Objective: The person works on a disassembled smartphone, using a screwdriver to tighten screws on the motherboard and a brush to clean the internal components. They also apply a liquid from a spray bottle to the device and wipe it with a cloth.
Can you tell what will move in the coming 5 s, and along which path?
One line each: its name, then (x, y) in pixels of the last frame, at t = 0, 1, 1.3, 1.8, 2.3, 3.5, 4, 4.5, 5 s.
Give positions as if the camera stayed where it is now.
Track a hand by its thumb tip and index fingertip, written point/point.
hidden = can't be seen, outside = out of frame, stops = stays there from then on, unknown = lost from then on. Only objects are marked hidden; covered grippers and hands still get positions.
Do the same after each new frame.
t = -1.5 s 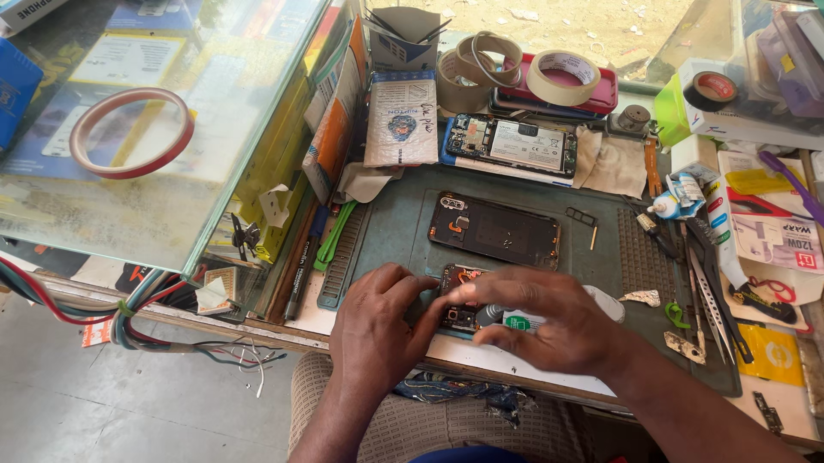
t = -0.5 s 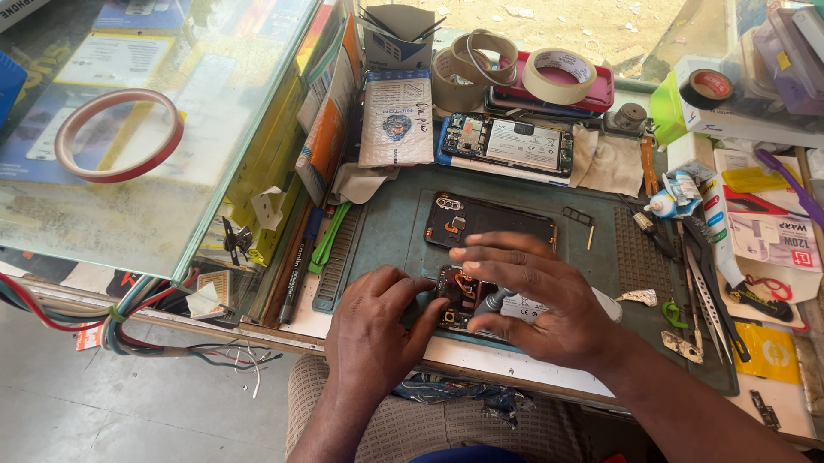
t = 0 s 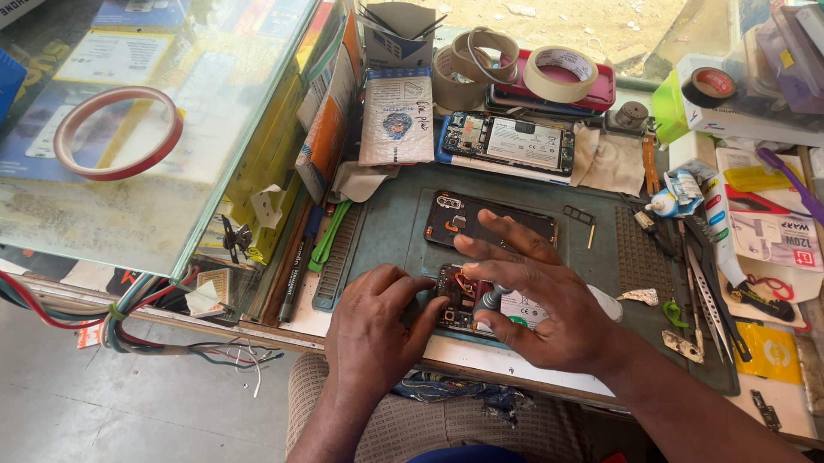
grey precision screwdriver: (489, 301) (488, 306) (488, 306) (487, 305) (486, 306) (538, 231) (561, 199) (587, 195) (613, 258)
right hand: (492, 318)/(469, 272) (509, 299)/(467, 278) (513, 305)/(470, 275) (502, 322)/(471, 278) (488, 319)/(470, 282) (526, 250)/(526, 208) (558, 192)/(556, 187) (573, 194)/(575, 184) (601, 276)/(620, 255)

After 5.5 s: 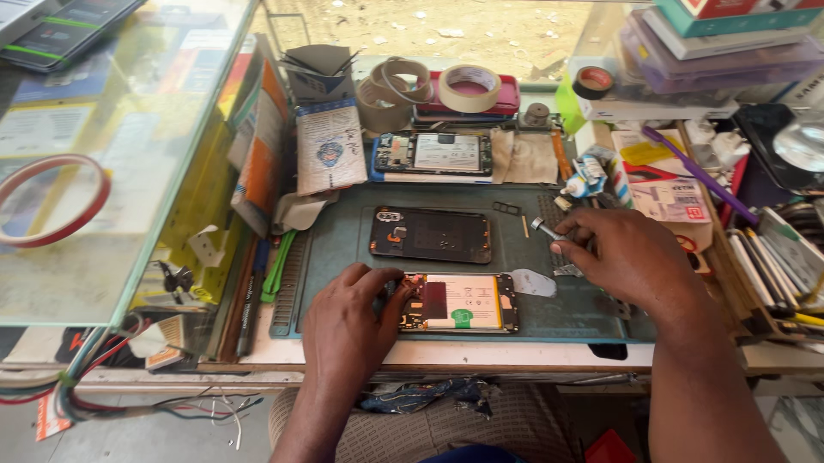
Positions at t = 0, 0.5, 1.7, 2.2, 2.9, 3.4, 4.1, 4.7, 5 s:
grey precision screwdriver: (556, 237) (596, 249) stops
silver metal tweezers: (629, 267) (629, 267) (629, 267) (624, 250) (592, 256) (482, 252) (482, 286) (481, 290) (479, 293)
left hand: (404, 290)/(395, 280) (415, 283)/(410, 274) (405, 276)/(409, 274) (405, 296)/(416, 283) stops
right hand: (558, 250)/(565, 236) (596, 262)/(600, 241) (650, 272)/(650, 248) (649, 282)/(644, 249) (555, 260)/(560, 248) (457, 262)/(448, 249) (457, 295)/(447, 277) stops

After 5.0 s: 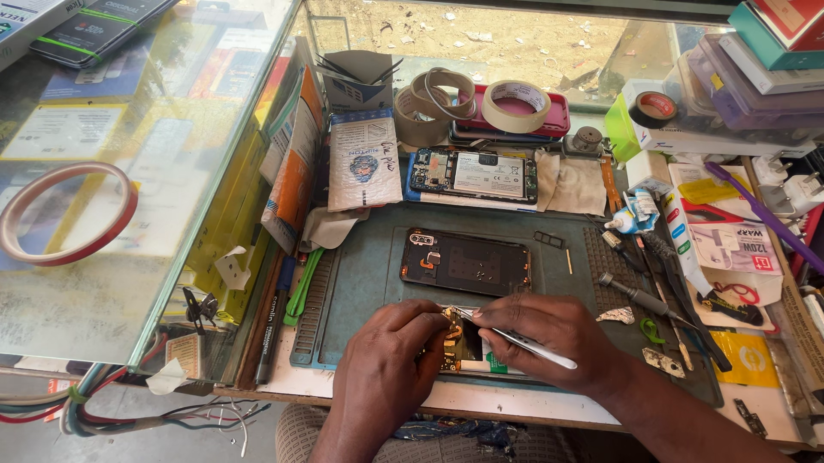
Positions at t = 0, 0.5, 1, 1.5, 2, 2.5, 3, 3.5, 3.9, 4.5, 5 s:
silver metal tweezers: (515, 338) (506, 359) (500, 358) (514, 346) (530, 308) (538, 293) (551, 292) (569, 285) (576, 268) (450, 290) (451, 289)
tiny metal bracket: hidden hidden (450, 310) (461, 293) (488, 260) (496, 261) (504, 264) stops
left hand: (438, 341)/(442, 325) (438, 345)/(444, 326) (437, 342)/(444, 328) (437, 340)/(442, 327) (432, 330)/(434, 318) (424, 329)/(427, 319) (427, 329)/(429, 318) (423, 330)/(427, 317) (427, 337)/(434, 318) stops
right hand: (489, 343)/(479, 321) (481, 360)/(474, 332) (478, 365)/(471, 333) (488, 348)/(481, 318) (508, 308)/(507, 283) (513, 295)/(515, 273) (524, 291)/(525, 273) (539, 282)/(539, 270) (541, 276)/(548, 258) (446, 305)/(457, 305) (441, 304)/(462, 312)

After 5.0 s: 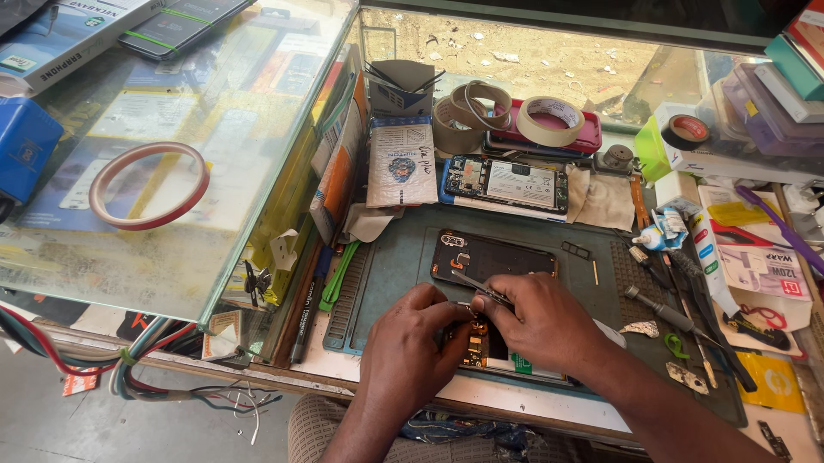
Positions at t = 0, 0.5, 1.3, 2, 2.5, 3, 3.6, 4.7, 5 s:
grey precision screwdriver: (669, 315) (669, 315) (669, 315) (669, 315) (669, 315) (669, 315) (669, 315) (669, 315) (653, 295)
silver metal tweezers: (483, 288) (496, 276) (587, 237) (554, 279) (586, 233) (535, 295) (630, 232) (660, 270) (648, 275)
small orange flex cable: (475, 322) (477, 320) (476, 283) (476, 252) stops
left hand: (464, 330)/(464, 318) (468, 330)/(466, 319) (487, 250)/(483, 243) (453, 336)/(451, 298) (472, 392)/(439, 296) (461, 389)/(449, 290) (466, 389)/(453, 288) (475, 381)/(452, 289) (475, 382)/(451, 286)
right hand: (473, 302)/(491, 312) (481, 289)/(493, 297) (536, 240)/(536, 247) (507, 275)/(511, 288) (563, 243)/(562, 236) (522, 316)/(523, 306) (613, 243)/(625, 231) (649, 280)/(659, 263) (650, 314)/(657, 299)

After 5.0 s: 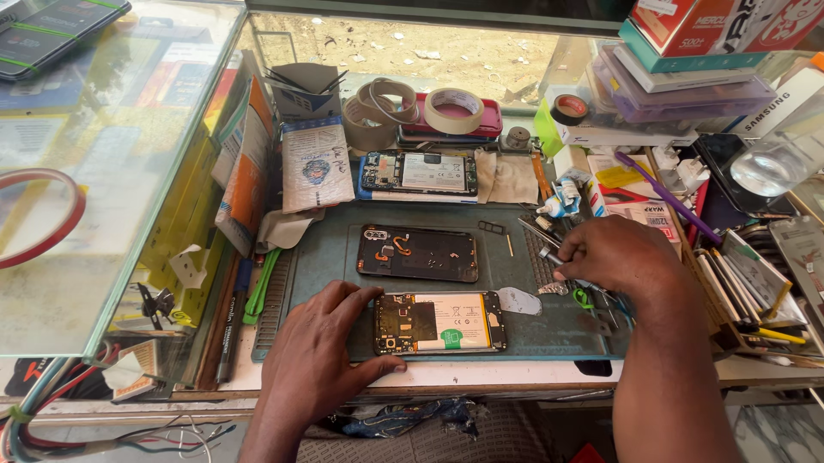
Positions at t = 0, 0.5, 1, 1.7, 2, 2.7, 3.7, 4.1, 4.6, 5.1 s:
grey precision screwdriver: (561, 262) (451, 243) (414, 284) (417, 295) (414, 292) (417, 278) (414, 284) (416, 280) (415, 288) (439, 250)
right hand: (562, 280)/(568, 265) (449, 253)/(442, 206) (412, 299)/(399, 257) (410, 316)/(388, 273) (434, 291)/(388, 260) (421, 291)/(395, 253) (433, 284)/(389, 251) (420, 295)/(391, 257) (409, 312)/(389, 249) (431, 275)/(422, 213)

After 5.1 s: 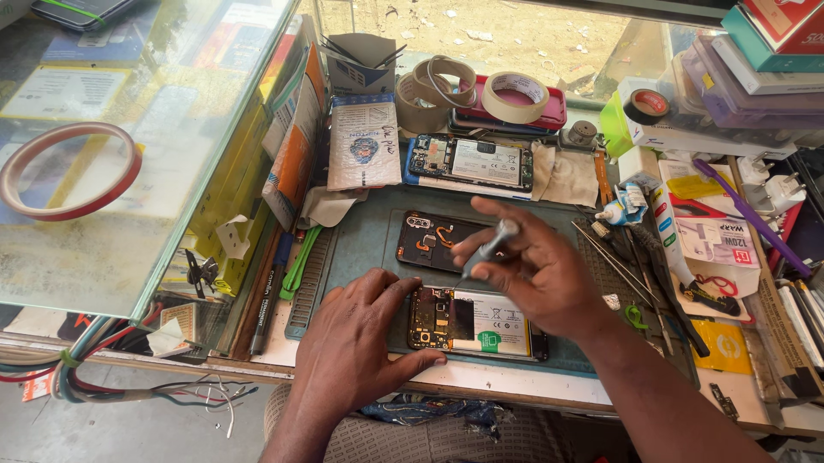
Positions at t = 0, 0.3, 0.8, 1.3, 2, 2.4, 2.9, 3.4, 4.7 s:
grey precision screwdriver: (489, 248) (521, 216) (524, 215) (517, 236) (471, 299) (458, 307) (461, 303) (462, 296) (452, 310)
left hand: (442, 365)/(412, 276) (442, 366)/(411, 276) (450, 433)/(442, 342) (370, 449)/(359, 396) (388, 354)/(385, 317) (398, 344)/(395, 301) (426, 366)/(411, 280) (435, 356)/(423, 285) (433, 355)/(419, 283)
right hand: (480, 275)/(478, 207) (514, 215)/(515, 209) (514, 214)/(517, 204) (497, 243)/(505, 231) (476, 343)/(458, 295) (461, 318)/(463, 298) (465, 311)/(457, 294) stops

